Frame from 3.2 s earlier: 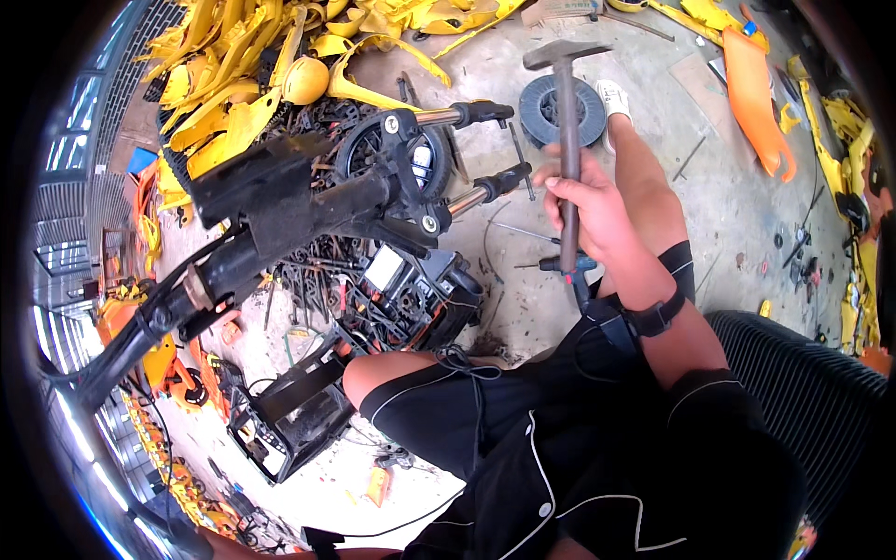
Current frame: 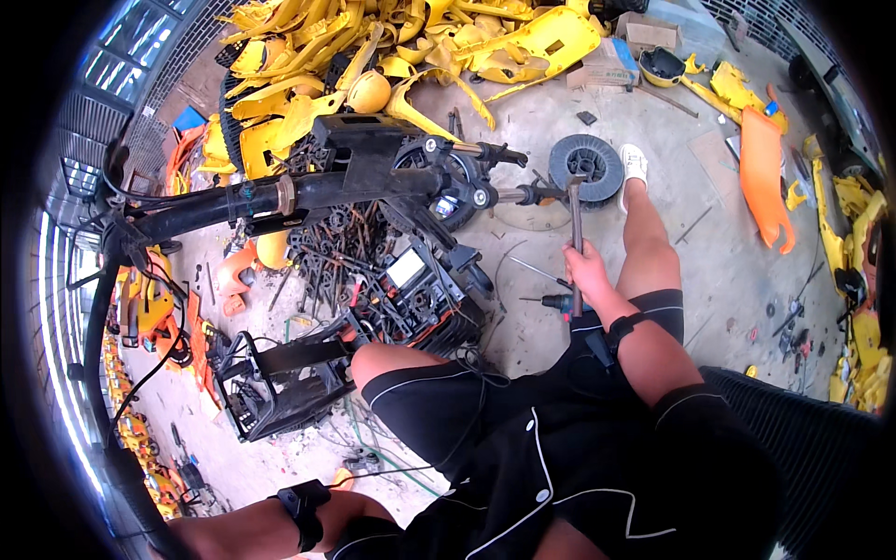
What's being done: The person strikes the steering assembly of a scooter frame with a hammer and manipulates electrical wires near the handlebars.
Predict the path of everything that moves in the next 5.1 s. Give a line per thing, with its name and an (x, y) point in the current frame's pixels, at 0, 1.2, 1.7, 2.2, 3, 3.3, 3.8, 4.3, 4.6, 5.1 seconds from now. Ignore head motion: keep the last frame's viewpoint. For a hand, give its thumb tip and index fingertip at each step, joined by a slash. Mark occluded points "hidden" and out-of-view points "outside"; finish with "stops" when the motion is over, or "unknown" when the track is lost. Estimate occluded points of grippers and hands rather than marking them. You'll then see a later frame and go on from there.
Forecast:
metal hammer: (577, 231) (579, 212) (587, 203) (583, 209) (578, 200) (585, 194) (553, 159) (500, 134) (486, 135) (479, 137)
black scooter handlebar and steering fork assembly: (266, 197) hidden hidden hidden (237, 228) (234, 232) (253, 217) (234, 248) stops
right hand: (566, 247)/(567, 248) (566, 211)/(566, 215) (571, 199)/(569, 204) (567, 205)/(567, 210) (559, 202)/(559, 207) (564, 199)/(564, 205) (553, 203)/(542, 203) (536, 169)/(523, 179) (533, 172)/(521, 184) (528, 179)/(516, 189)

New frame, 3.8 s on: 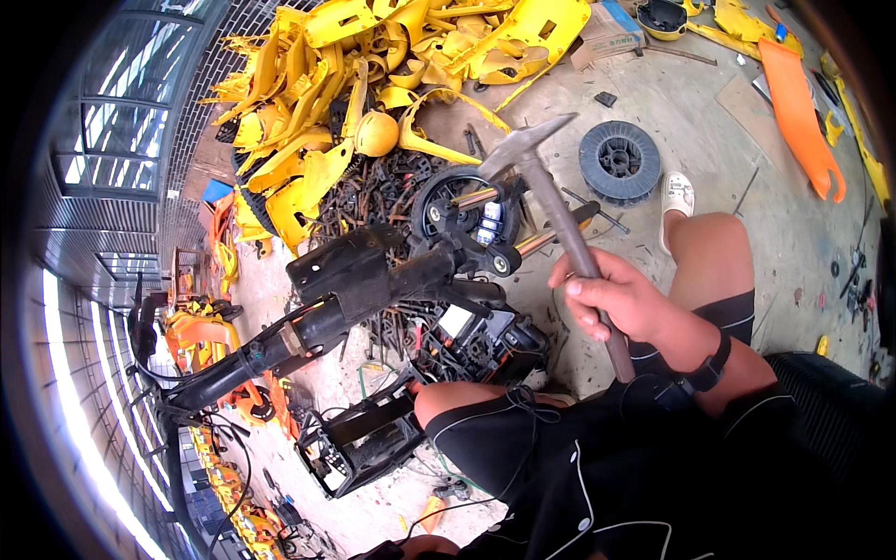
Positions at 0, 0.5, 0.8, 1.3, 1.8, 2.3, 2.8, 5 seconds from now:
metal hammer: (563, 224) (488, 222) (473, 223) (468, 227) (470, 233) (499, 188) (533, 198) (353, 377)
black scooter handlebar and steering fork assembly: (280, 344) (274, 371) (273, 376) (276, 375) (279, 368) (284, 356) (282, 350) hidden
right hand: (572, 283)/(560, 284) (539, 263)/(526, 278) (536, 266)/(526, 283) (532, 278)/(522, 289) (528, 281)/(519, 292) (543, 265)/(527, 266) (560, 258)/(551, 257) (380, 402)/(379, 389)

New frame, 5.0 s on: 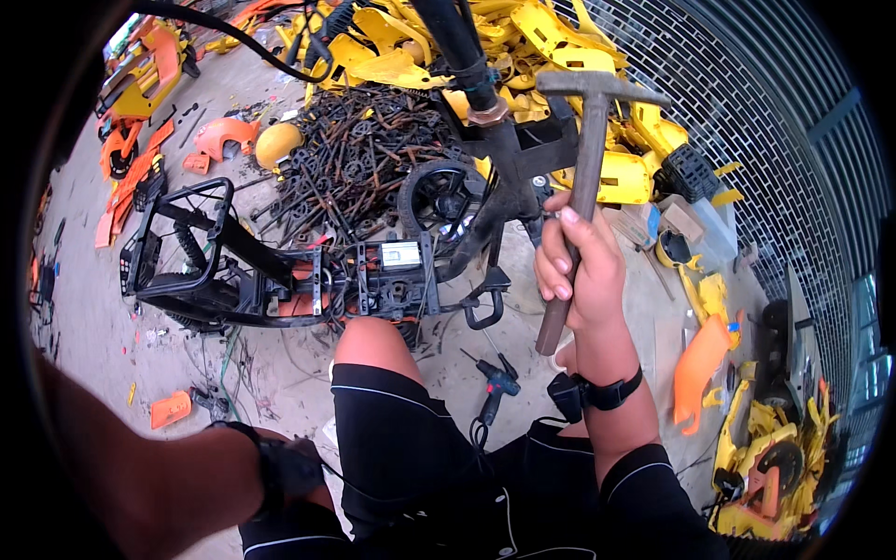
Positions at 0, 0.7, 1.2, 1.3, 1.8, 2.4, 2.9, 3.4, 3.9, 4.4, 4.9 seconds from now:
metal hammer: (585, 182) (558, 167) (545, 295) (543, 326) (564, 400) (582, 370) (534, 275) (516, 231) (524, 234) (506, 215) (505, 214)
black scooter handlebar and steering fork assembly: hidden hidden hidden hidden hidden (780, 393) (561, 97) (467, 90) (390, 113) (382, 123) (406, 119)
right hand: (572, 212)/(548, 207) (546, 192)/(525, 202) (536, 326)/(527, 318) (538, 356)/(530, 347) (553, 401)/(555, 408) (574, 397)/(572, 372) (517, 321)/(527, 288) (499, 271)/(511, 245) (498, 272)/(515, 247) (490, 248)/(499, 228) (490, 236)/(497, 215)

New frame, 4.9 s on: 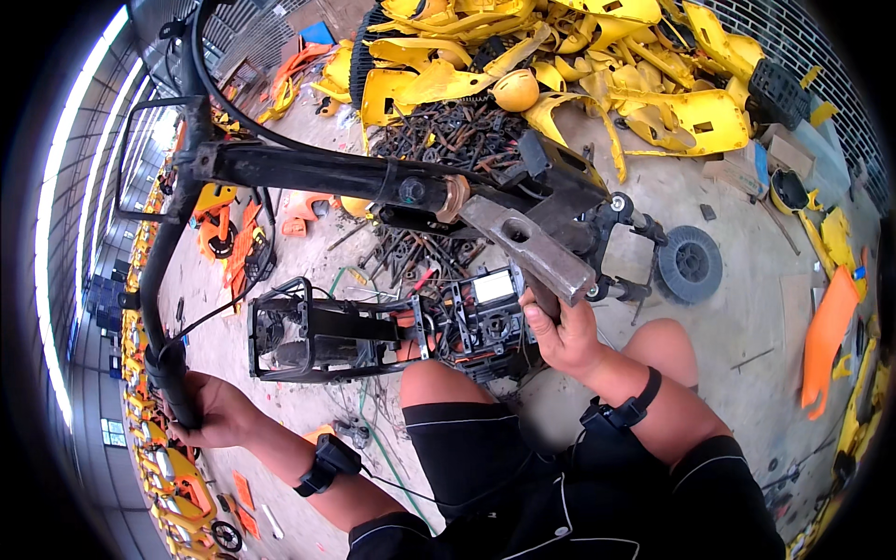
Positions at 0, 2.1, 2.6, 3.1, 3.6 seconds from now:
metal hammer: (539, 277) (554, 279) (567, 291) (561, 294) (572, 266)
black scooter handlebar and steering fork assembly: (420, 189) (431, 173) (436, 171) (424, 178) (417, 179)
right hand: (525, 310)/(531, 280) (541, 320)/(545, 304) (552, 333)/(555, 311) (553, 335)/(558, 313) (559, 314)/(560, 294)

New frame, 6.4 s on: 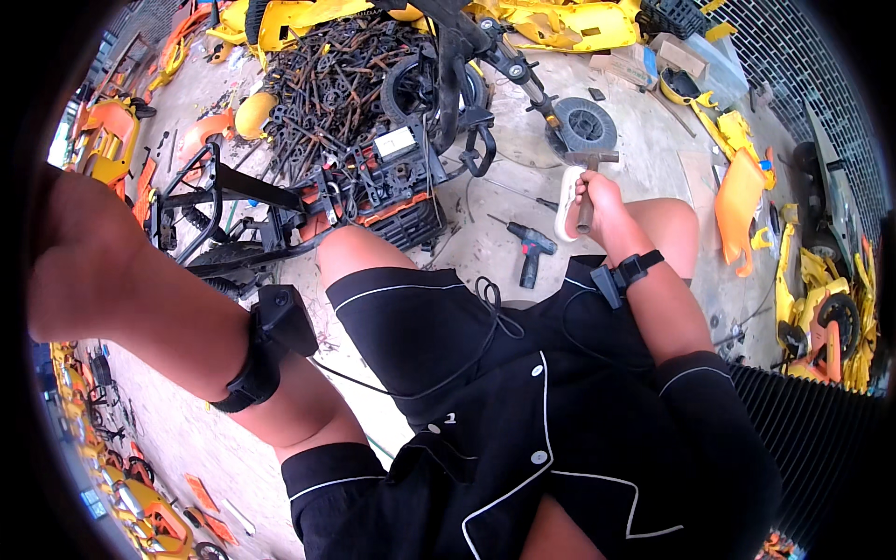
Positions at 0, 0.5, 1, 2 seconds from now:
metal hammer: (588, 189) (576, 187) (602, 128) (501, 80)
black scooter handlebar and steering fork assembly: hidden hidden (467, 25) (342, 10)
right hand: (582, 174)/(579, 179) (573, 174)/(571, 175) (579, 135)/(585, 129) (476, 99)/(477, 96)

